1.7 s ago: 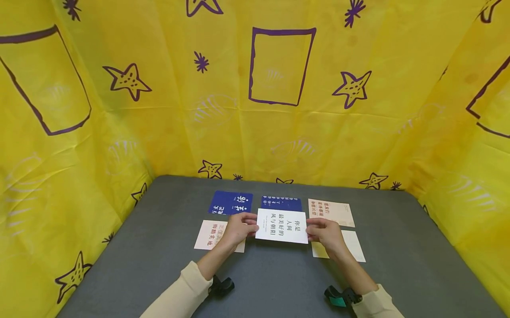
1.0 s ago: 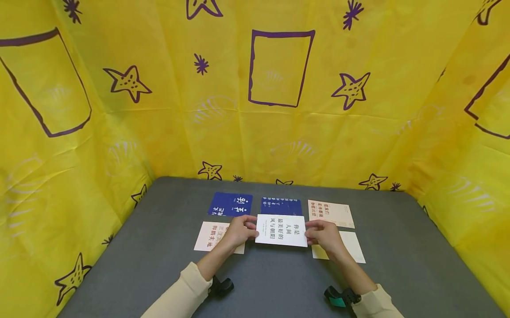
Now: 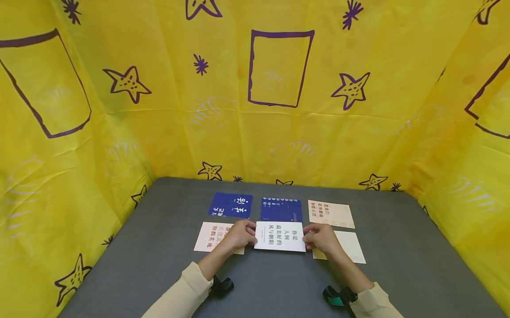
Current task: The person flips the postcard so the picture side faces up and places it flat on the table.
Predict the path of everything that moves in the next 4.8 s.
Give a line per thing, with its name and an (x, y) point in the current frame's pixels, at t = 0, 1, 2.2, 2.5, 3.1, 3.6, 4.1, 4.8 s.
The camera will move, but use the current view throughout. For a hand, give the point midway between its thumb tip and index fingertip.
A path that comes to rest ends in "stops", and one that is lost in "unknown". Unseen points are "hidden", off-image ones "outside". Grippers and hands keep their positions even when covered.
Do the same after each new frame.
left hand: (254, 238) (258, 234) (295, 236) (302, 239) (312, 246) stops
right hand: (301, 238) (305, 237) (335, 235) (347, 238) (359, 242) (358, 242) (358, 243) (359, 246)

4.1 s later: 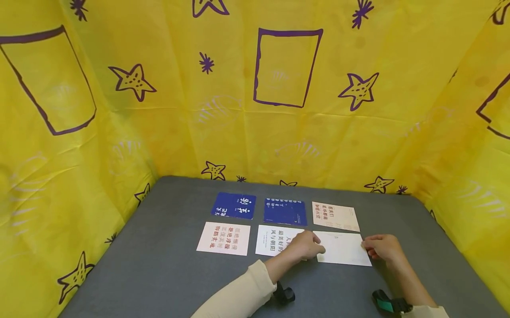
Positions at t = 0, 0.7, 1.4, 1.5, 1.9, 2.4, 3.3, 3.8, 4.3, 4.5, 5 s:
red postcard with white back: (342, 248) (342, 249) (341, 248) (341, 248) (341, 246) (341, 242) (341, 239) (341, 239) (341, 238) stops
left hand: (321, 250) (317, 249) (313, 252) (313, 251) (315, 246) (314, 239) (315, 237) stops
right hand: (363, 247) (364, 250) (364, 249) (364, 249) (365, 249) (364, 246) (365, 240) (365, 239) (365, 239) (365, 239) (369, 237)

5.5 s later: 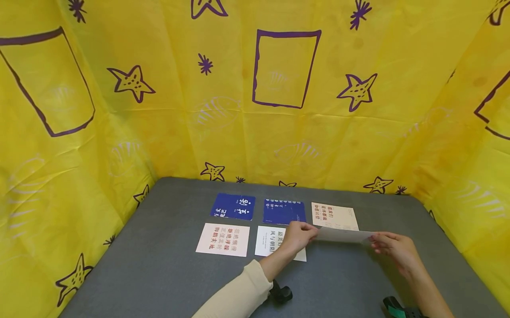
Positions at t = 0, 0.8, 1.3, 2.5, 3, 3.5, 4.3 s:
red postcard with white back: (344, 236) (344, 236) (343, 236) (342, 241) (342, 243) (341, 247) (341, 249)
left hand: (316, 235) (318, 235) (316, 232) (316, 239) (315, 244) (315, 246) (309, 238)
right hand: (372, 237) (367, 238) (363, 239) (366, 243) (366, 247) stops

